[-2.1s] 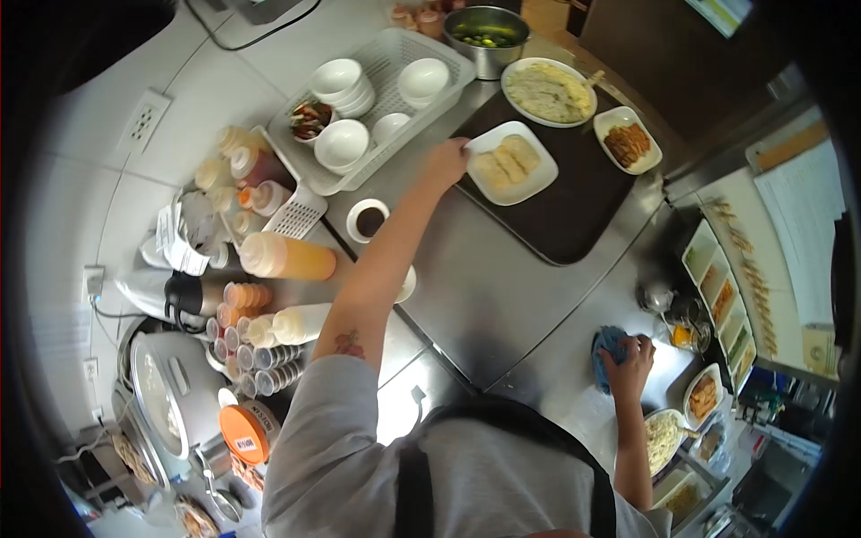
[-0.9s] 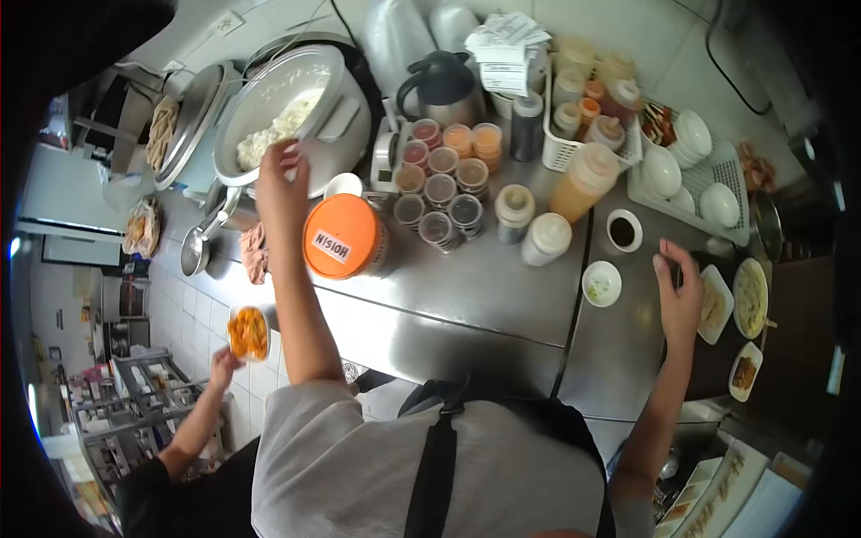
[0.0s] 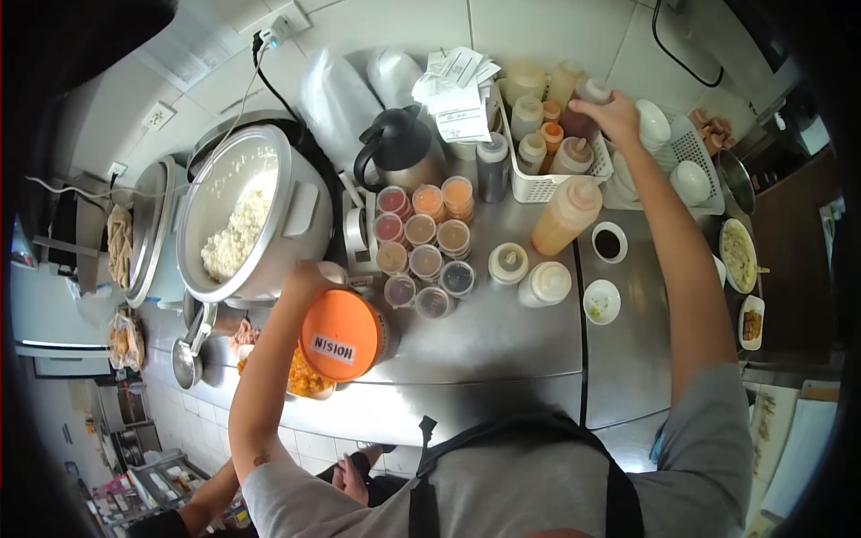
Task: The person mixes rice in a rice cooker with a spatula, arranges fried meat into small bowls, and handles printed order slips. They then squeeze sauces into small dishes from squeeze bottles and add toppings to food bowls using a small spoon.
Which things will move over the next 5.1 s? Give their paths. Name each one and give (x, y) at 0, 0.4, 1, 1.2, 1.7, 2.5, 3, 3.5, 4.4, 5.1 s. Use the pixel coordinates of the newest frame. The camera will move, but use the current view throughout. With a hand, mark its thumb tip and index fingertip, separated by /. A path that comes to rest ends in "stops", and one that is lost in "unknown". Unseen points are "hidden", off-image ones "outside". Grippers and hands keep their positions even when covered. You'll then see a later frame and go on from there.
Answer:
red sauce squeeze bottle: (583, 112) (752, 217) (689, 408) (687, 404) (684, 325) (691, 301) (688, 314) (664, 95) (583, 117) (583, 117)
small white sauce dish: (330, 274) (281, 248) (655, 281) (652, 264) (646, 256) stops
small white sauce dish: hidden hidden hidden hidden (632, 345) (643, 313) stops
tan sauce squeeze bottle: (564, 81) (564, 81) (564, 81) (564, 81) (564, 81) (564, 81) (564, 81) (564, 81) (581, 70) (690, 333)
left hand: (344, 290)/(314, 271) (309, 264)/(276, 247) (644, 305)/(652, 260) (643, 286)/(648, 245) (618, 359)/(644, 323) (634, 340)/(651, 294) (574, 394)/(593, 376) (559, 382)/(575, 373) (533, 364)/(548, 355) (550, 410)/(567, 408)
right hand: (574, 105)/(595, 93) (766, 216)/(800, 176) (679, 402)/(725, 394) (669, 395)/(710, 384) (671, 310)/(686, 282) (673, 308)/(682, 280) (673, 303)/(685, 273) (649, 90)/(661, 65) (578, 77)/(596, 63) (691, 368)/(701, 325)

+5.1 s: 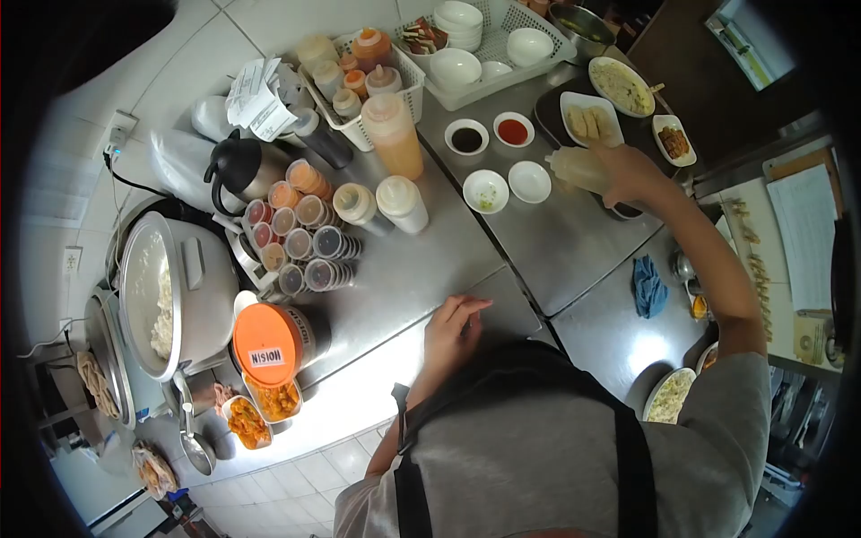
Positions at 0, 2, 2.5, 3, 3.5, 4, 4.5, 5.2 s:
blue cloth: (648, 286) (648, 286) (648, 286) (648, 286) (648, 286) (648, 286) (594, 279) (648, 352)
tan sauce squeeze bottle: (587, 169) hidden (349, 18) hidden hidden hidden hidden hidden
order slip marked 6: hidden outside outside outside (594, 154) (557, 255) (560, 235) (584, 268)

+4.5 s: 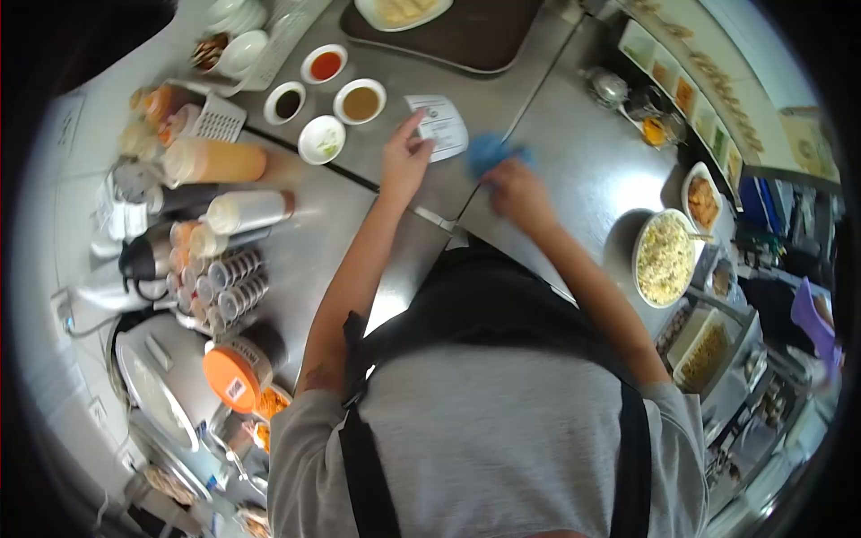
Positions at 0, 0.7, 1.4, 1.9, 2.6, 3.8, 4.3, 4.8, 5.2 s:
blue cloth: (495, 155) (604, 212) stops
order slip marked 6: (439, 128) (485, 147) (458, 139) (459, 140) (456, 140) (455, 140) (451, 142) (429, 92) hidden
left hand: (431, 144)/(424, 111) (474, 175)/(470, 140) (452, 177)/(440, 136) (453, 177)/(441, 134) unknown
right hand: (497, 193)/(491, 179) (527, 165)/(527, 160) (460, 153)/(464, 149) (466, 153)/(472, 151) (466, 154)/(470, 153) (461, 162)/(464, 159) (465, 163)/(468, 160) (526, 154)/(533, 140) (522, 165)/(531, 151)

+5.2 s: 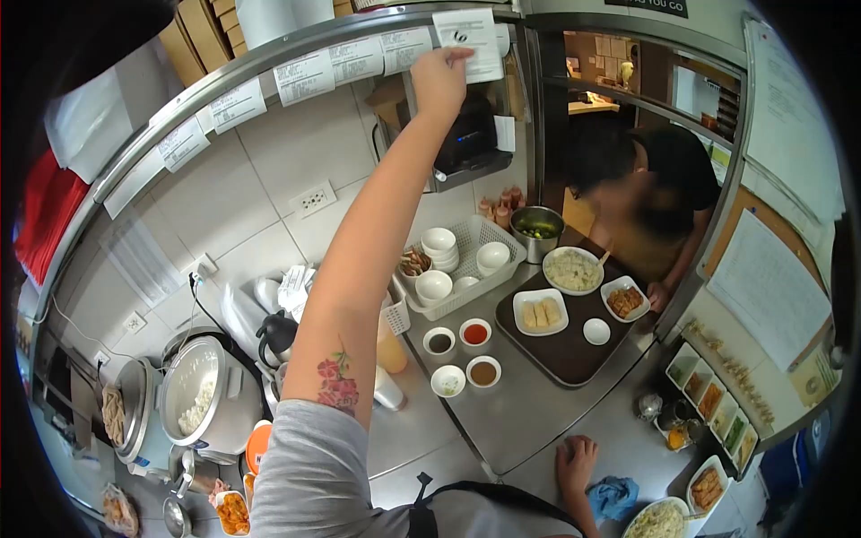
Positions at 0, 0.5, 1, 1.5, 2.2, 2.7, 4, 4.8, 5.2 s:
printed order slip: hidden hidden (478, 85) (463, 330) (153, 174) hidden hidden hidden hidden
printed order slip: hidden hidden hidden (504, 259) (354, 384) (214, 524) hidden hidden hidden
left hand: (458, 60)/(466, 49) (470, 75)/(457, 64) (471, 92)/(471, 84) (440, 321)/(484, 291) (142, 180)/(133, 176) (213, 520)/(193, 511) outside unknown
right hand: (562, 450)/(571, 442) (565, 449)/(573, 440) (567, 446)/(576, 437) (509, 288)/(474, 280) (332, 404)/(333, 400) (254, 534)/(231, 504) unknown

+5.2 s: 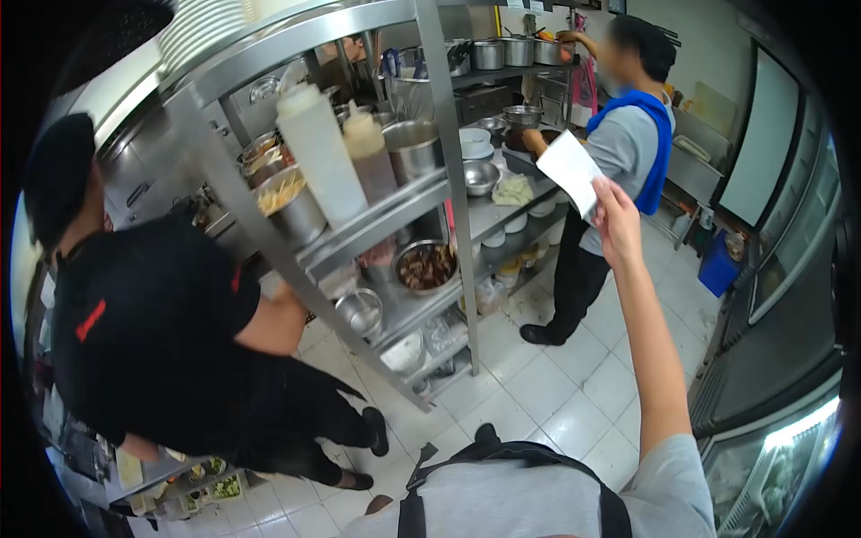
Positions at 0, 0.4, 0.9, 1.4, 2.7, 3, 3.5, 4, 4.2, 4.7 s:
printed order slip: (572, 169) (514, 29) (481, 3) hidden hidden hidden hidden hidden hidden hidden
left hand: (396, 489)/(401, 488) (443, 365)/(446, 360) (464, 393)/(463, 394) (499, 427)/(494, 423) outside unknown
right hand: (598, 181)/(591, 178) (526, 37)/(529, 41) (498, 6)/(495, 12) (559, 87)/(539, 74) unknown

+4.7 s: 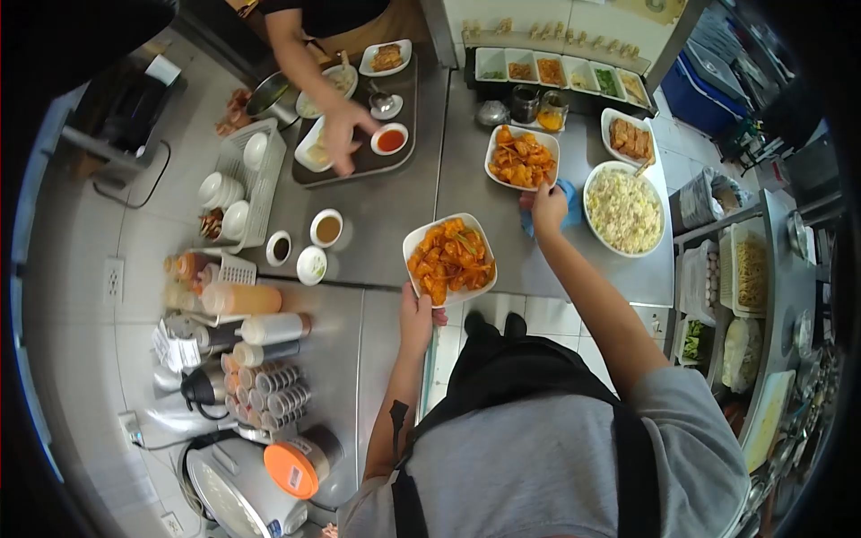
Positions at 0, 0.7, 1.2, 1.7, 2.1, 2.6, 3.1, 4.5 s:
white bowl of orange fried meat: (522, 159) (543, 145) stops
white bowl of orange fried meat: (449, 260) (509, 205) stops
small metal spoon: hidden (554, 104) (556, 100) (558, 98) (558, 101) (574, 100) (569, 115) (534, 209)
left hand: (425, 293)/(424, 281) (473, 224)/(475, 206) (474, 217)/(473, 202) (422, 225)/(421, 217) stops
right hand: (543, 179)/(536, 185) (556, 103)/(559, 99) (564, 94)/(561, 93) (563, 94)/(561, 90) (564, 97)/(562, 93) (599, 94)/(591, 96) (600, 130)/(594, 122) (579, 213)/(565, 210)

